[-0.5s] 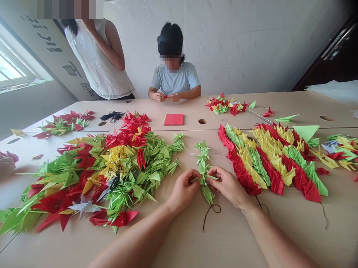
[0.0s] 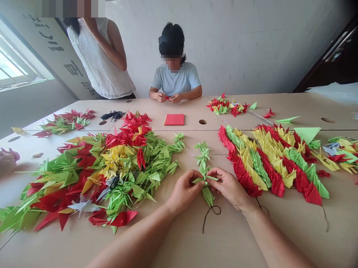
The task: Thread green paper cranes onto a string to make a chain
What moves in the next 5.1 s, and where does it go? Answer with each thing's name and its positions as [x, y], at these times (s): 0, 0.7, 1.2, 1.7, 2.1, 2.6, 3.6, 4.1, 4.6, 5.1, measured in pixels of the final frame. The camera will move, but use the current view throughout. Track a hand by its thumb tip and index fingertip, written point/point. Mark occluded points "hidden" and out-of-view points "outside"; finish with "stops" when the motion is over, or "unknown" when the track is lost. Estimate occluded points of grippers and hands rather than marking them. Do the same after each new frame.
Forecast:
right hand: [206, 178]/[207, 178] [206, 178]/[206, 177] [206, 180]/[206, 178] [205, 180]/[207, 182] [205, 180]/[207, 183] [205, 180]/[207, 182] [205, 182]/[207, 186] stops

